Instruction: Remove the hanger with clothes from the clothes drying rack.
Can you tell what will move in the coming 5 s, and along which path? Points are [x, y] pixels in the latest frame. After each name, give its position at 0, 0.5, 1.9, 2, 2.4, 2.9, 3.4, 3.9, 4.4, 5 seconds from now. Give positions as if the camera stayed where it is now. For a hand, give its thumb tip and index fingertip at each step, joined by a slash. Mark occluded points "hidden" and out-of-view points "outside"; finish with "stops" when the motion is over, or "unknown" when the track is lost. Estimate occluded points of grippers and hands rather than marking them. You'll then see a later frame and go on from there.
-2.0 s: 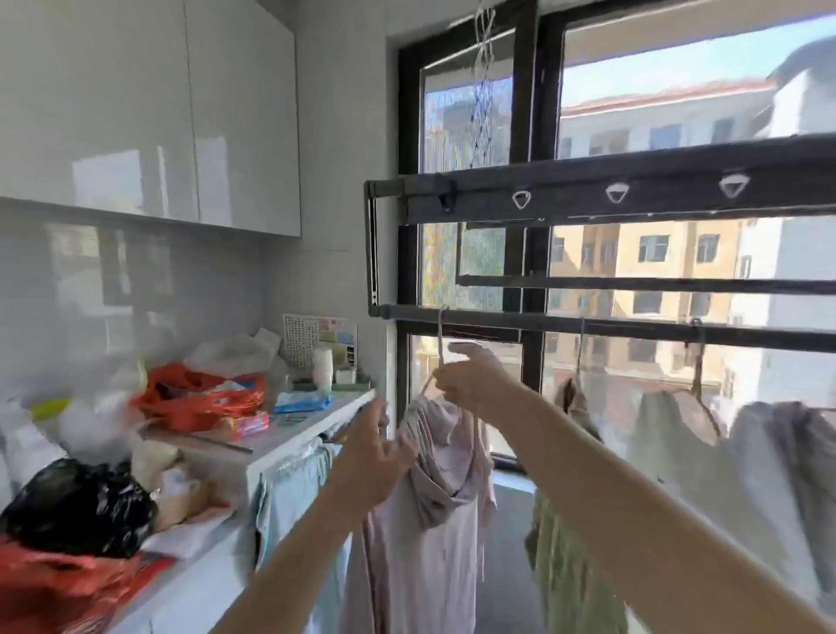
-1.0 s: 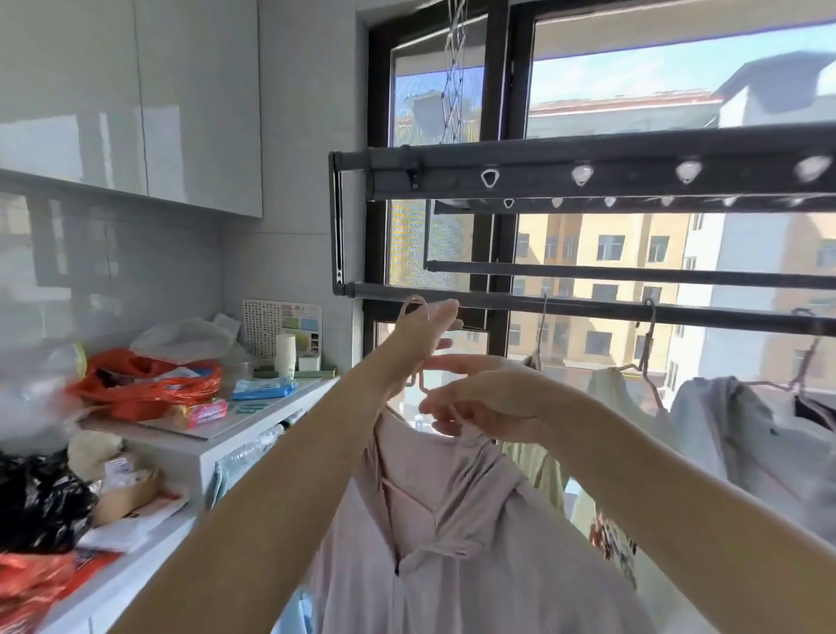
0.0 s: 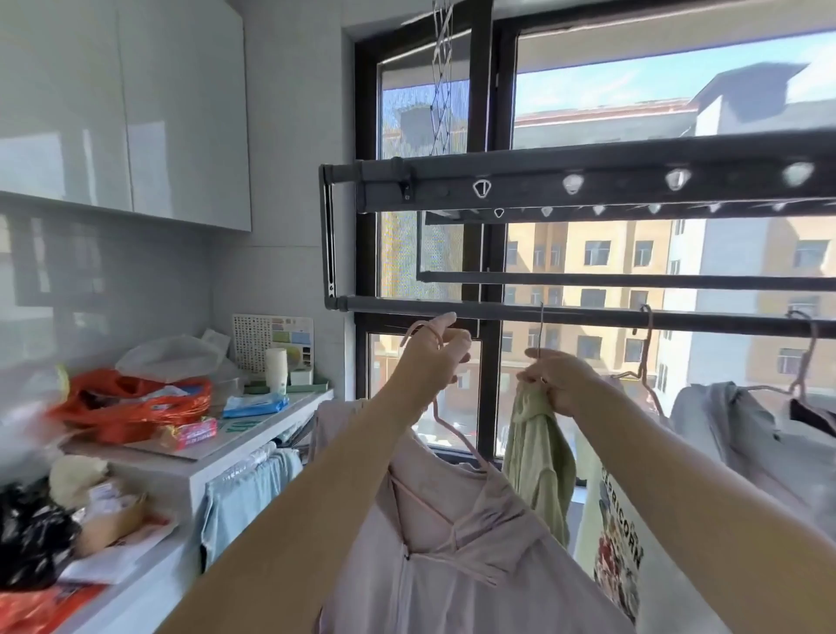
lilac zip hoodie: [451, 556] [519, 558] [637, 578] [657, 577] [751, 592] [834, 622] [810, 597] outside outside outside
pink hanger: [438, 431] [488, 413] [540, 426] [551, 428] [634, 418] [656, 439] [670, 458] [729, 434] [714, 450] [752, 476]
green hoodie on white hanger: [538, 457] [665, 475] outside outside hidden hidden hidden hidden hidden hidden
cream printed T-shirt on hanger: [634, 523] [634, 523] [682, 466] [699, 455] outside outside outside [787, 458] [779, 494] [812, 512]
light gray hoodie on hanger: [745, 451] [745, 451] [745, 451] [745, 451] [745, 451] [745, 451] outside outside outside outside
black-and-white striped top on hanger: [813, 418] [813, 418] [813, 418] [813, 418] [813, 418] [813, 418] [813, 418] [813, 418] [813, 418] outside
left hand: [464, 330]/[456, 310] [517, 305]/[510, 295] [564, 333]/[570, 293] [574, 340]/[578, 293] [675, 317]/[678, 280] [682, 322]/[691, 324] [699, 346]/[701, 318] [802, 294]/[778, 272] [749, 278]/[767, 288] [828, 350]/[831, 341]
right hand: [519, 382]/[518, 358] [504, 363]/[487, 341] [645, 374]/[643, 376] [653, 353]/[654, 359] [673, 382]/[647, 360] [833, 380]/outside [793, 370]/[797, 373] [773, 354]/[755, 342] [740, 397]/[717, 383] outside

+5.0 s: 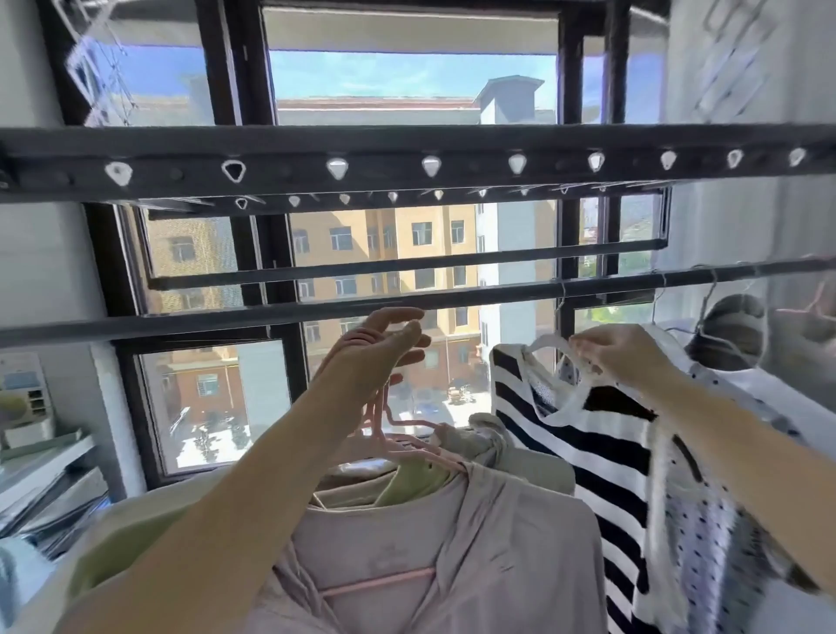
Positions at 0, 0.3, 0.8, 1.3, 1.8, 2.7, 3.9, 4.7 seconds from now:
lilac zip hoodie: [457, 569] [499, 536] [573, 512] [605, 513] [610, 528] [724, 486] [735, 461] [761, 447]
pink hanger: [376, 451] [409, 430] [484, 403] [526, 407] [528, 419] [648, 412] [644, 390] [674, 383]
green hoodie on white hanger: [411, 482] [447, 460] [522, 433] [569, 438] [568, 451] [690, 450] [683, 418] [718, 408]
cream printed T-shirt on hanger: [346, 494] [391, 469] [465, 443] [510, 451] [512, 457] hidden hidden hidden
light gray hoodie on hanger: [503, 451] [590, 414] [698, 386] [755, 388] [741, 412] outside outside outside
black-and-white striped top on hanger: [581, 457] [599, 425] [615, 385] [661, 344] [668, 411] outside outside outside
polka-dot shirt on hanger: [718, 523] [718, 523] [718, 523] [718, 523] [698, 433] [679, 391] [669, 398] [706, 386]
white shirt on gray hanger: [771, 399] [771, 399] [771, 399] [771, 399] [771, 399] [771, 399] [771, 399] [730, 345]
left hand: [422, 327]/[429, 317] [445, 319]/[451, 310] [517, 303]/[522, 289] [553, 287]/[552, 279] [555, 302]/[564, 302] [659, 295]/[675, 292] [663, 284]/[654, 291] [718, 288]/[683, 269]
right hand: [577, 342]/[570, 339] [568, 341]/[573, 346] [559, 317]/[552, 321] [519, 367]/[510, 376] [647, 352]/[642, 353] [672, 322]/[664, 322] [687, 326]/[667, 322] [687, 313]/[686, 321]

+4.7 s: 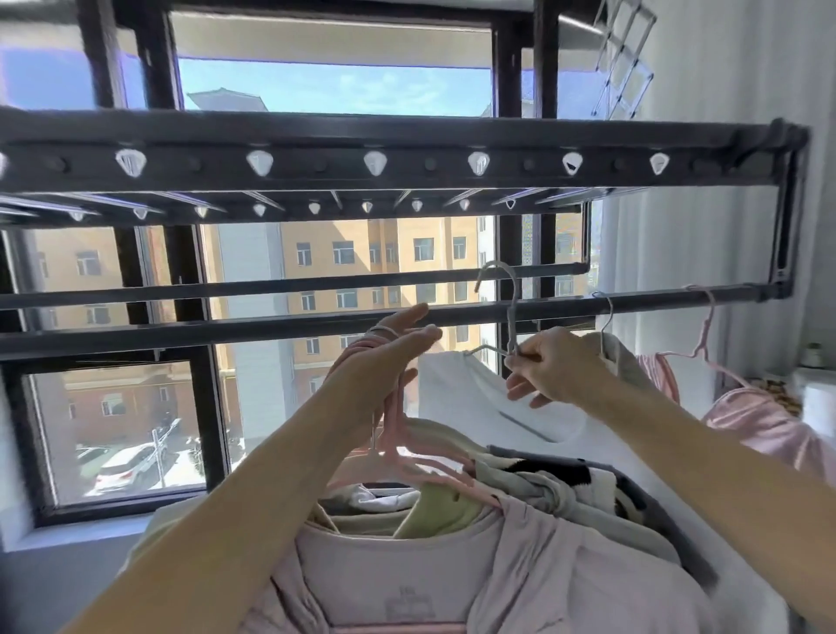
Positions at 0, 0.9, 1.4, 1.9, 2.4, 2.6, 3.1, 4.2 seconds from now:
lilac zip hoodie: [477, 582] [468, 591] [502, 614] [565, 591] [494, 608] [487, 609] [453, 623] [811, 544]
pink hanger: [392, 471] [366, 483] [396, 497] [403, 512] [421, 497] [400, 519] [369, 516] [663, 485]
green hoodie on white hanger: [441, 512] [415, 527] [446, 541] [461, 565] [470, 552] [449, 572] [412, 560] [717, 520]
light gray hoodie on hanger: [549, 499] [526, 512] [557, 523] [577, 544] [587, 541] [564, 552] [521, 549] [810, 496]
black-and-white striped top on hanger: [568, 477] [539, 489] [572, 503] [591, 522] [620, 525] [590, 541] [541, 539] [830, 484]
white shirt on gray hanger: [509, 412] [576, 481] [629, 500] [682, 465] [568, 494] hidden hidden hidden
gray collared jacket on hanger: [624, 366] [647, 468] [657, 476] [637, 459] [533, 433] [501, 462] [533, 492] outside
pink long-sleeved top on hanger: [758, 425] [758, 425] [758, 425] [758, 425] [758, 425] [758, 425] [758, 425] outside
left hand: [457, 338]/[444, 307] [407, 325]/[427, 314] [438, 332]/[457, 321] [460, 345]/[470, 333] [459, 335]/[484, 329] [464, 344]/[476, 343] [411, 357]/[442, 354] [695, 328]/[653, 332]
right hand: [508, 359]/[508, 369] [570, 320]/[569, 327] [589, 360]/[602, 359] [608, 299]/[613, 319] [477, 335]/[477, 335] [428, 381]/[418, 371] [468, 399]/[455, 392] [721, 352]/[720, 354]

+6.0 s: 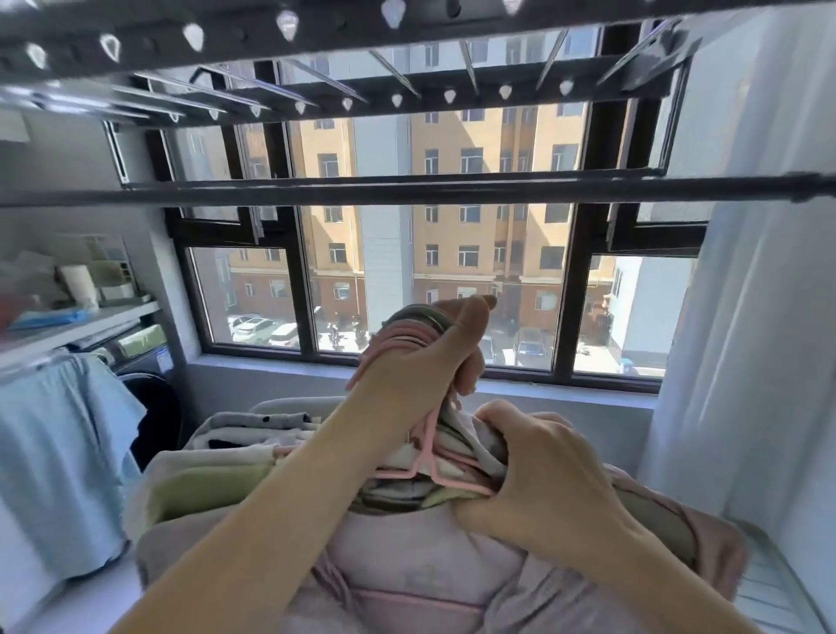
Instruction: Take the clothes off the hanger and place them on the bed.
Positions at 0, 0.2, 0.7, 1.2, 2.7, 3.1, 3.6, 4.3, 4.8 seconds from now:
lilac zip hoodie: [425, 582] outside hidden hidden hidden hidden hidden hidden hidden
pink hanger: [425, 473] [349, 610] hidden hidden hidden hidden hidden hidden hidden
green hoodie on white hanger: [216, 490] [82, 609] hidden hidden hidden hidden hidden hidden hidden
cream printed T-shirt on hanger: [196, 461] [37, 598] hidden hidden hidden hidden hidden hidden hidden
polka-dot shirt on hanger: [255, 424] [79, 575] hidden hidden hidden hidden hidden hidden hidden
right hand: [446, 503]/[472, 441] outside/[422, 516] unknown

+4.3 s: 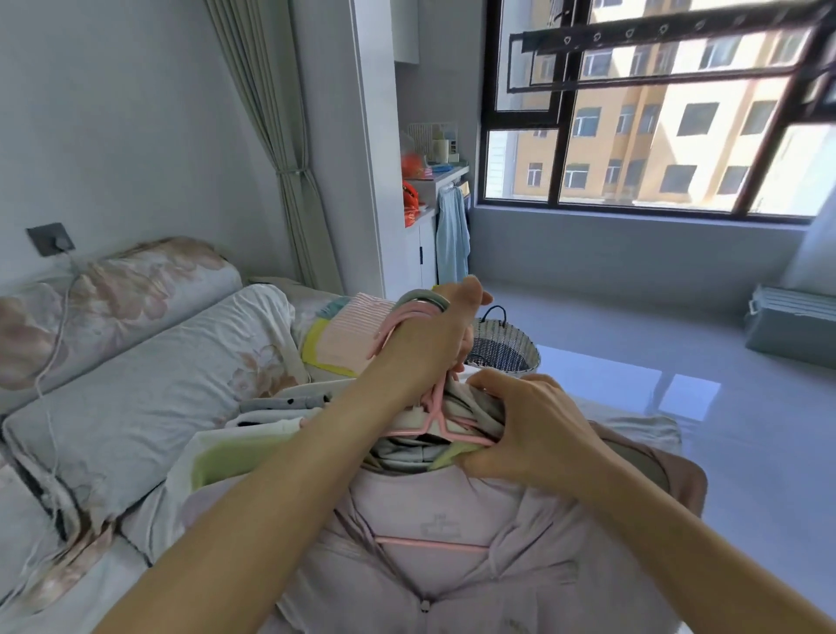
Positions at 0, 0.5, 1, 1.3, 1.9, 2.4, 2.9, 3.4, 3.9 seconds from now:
lilac zip hoodie: [451, 569] [41, 596] outside [125, 435] [210, 371] [260, 392] [271, 410] [279, 417] [287, 414]
pink hanger: [436, 429] [142, 466] [37, 377] [124, 395] [209, 336] [264, 354] [271, 362] [269, 349] [279, 328]
green hoodie on white hanger: [242, 457] [107, 435] outside [38, 458] [137, 402] [221, 402] [283, 446] stops
cream printed T-shirt on hanger: [216, 441] [75, 411] outside [5, 438] [130, 383] [207, 384] [251, 382] stops
polka-dot shirt on hanger: [287, 401] [16, 397] outside [18, 375] [141, 331] [220, 347] hidden hidden hidden
gray collared jacket on hanger: [640, 464] [329, 578] [206, 434] [258, 401] [291, 338] [324, 359] [312, 357] stops
pink long-sleeved top on hanger: [682, 481] [245, 626] [46, 455] [206, 387] [270, 318] [320, 356] [312, 389] stops
left hand: [470, 272]/[490, 299] [160, 314]/[260, 337] [30, 208]/[111, 261] [141, 284]/[176, 315] [224, 277]/[236, 280] [283, 323]/[282, 346] [272, 357]/[276, 351] [260, 371]/[263, 360] [226, 342]/[244, 343]
right hand: [456, 458]/[475, 406] [139, 514]/[221, 440] [30, 411]/[103, 364] [154, 412]/[180, 383] [216, 343]/[230, 330] [278, 362]/[290, 340] [296, 391]/[314, 370] [265, 344]/[276, 355] [284, 320]/[294, 332]

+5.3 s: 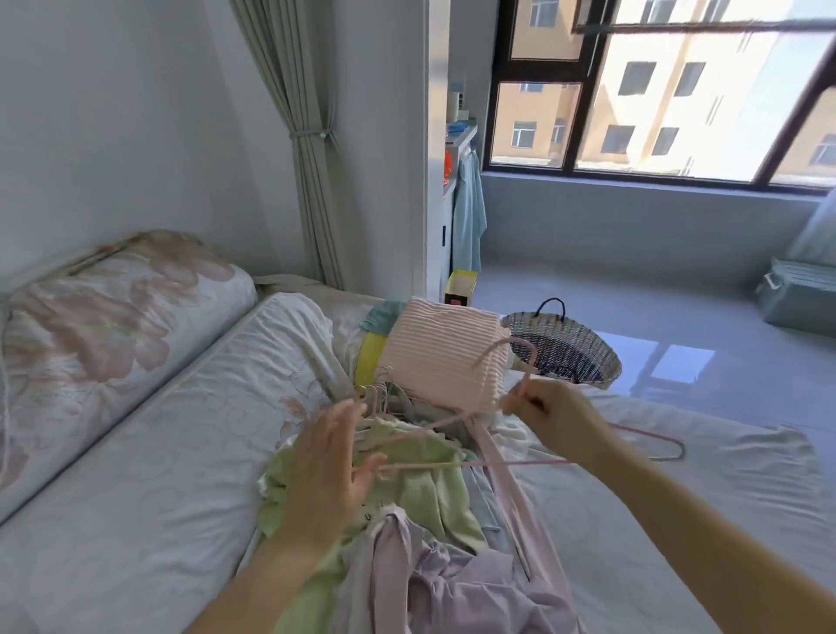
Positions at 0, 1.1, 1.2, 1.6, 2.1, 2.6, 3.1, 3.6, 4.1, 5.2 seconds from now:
lilac zip hoodie: [451, 588] [451, 588] [451, 588] [451, 588] [437, 619] [462, 592] [559, 443] [527, 465] [527, 465] hidden
pink hanger: [522, 429] [194, 581] [188, 601] [207, 600] [275, 540] [275, 540] [275, 540] [275, 540] hidden hidden
green hoodie on white hanger: [392, 503] [392, 503] [392, 503] [392, 503] [392, 503] [392, 503] [392, 503] [392, 503] [392, 503] [430, 520]
left hand: [382, 453]/[369, 421] outside outside outside [401, 575]/[355, 539] [484, 544]/[484, 538] [554, 406]/[550, 403] [406, 459]/[387, 443] [354, 430]/[343, 413] [419, 410]/[411, 400]
right hand: [500, 394]/[522, 417] [374, 612]/[391, 613] outside outside/[425, 623] [413, 628]/[427, 614] [463, 600]/[507, 557] [590, 406]/[590, 391] [503, 458]/[531, 433] [431, 466]/[452, 441] [423, 385]/[424, 397]

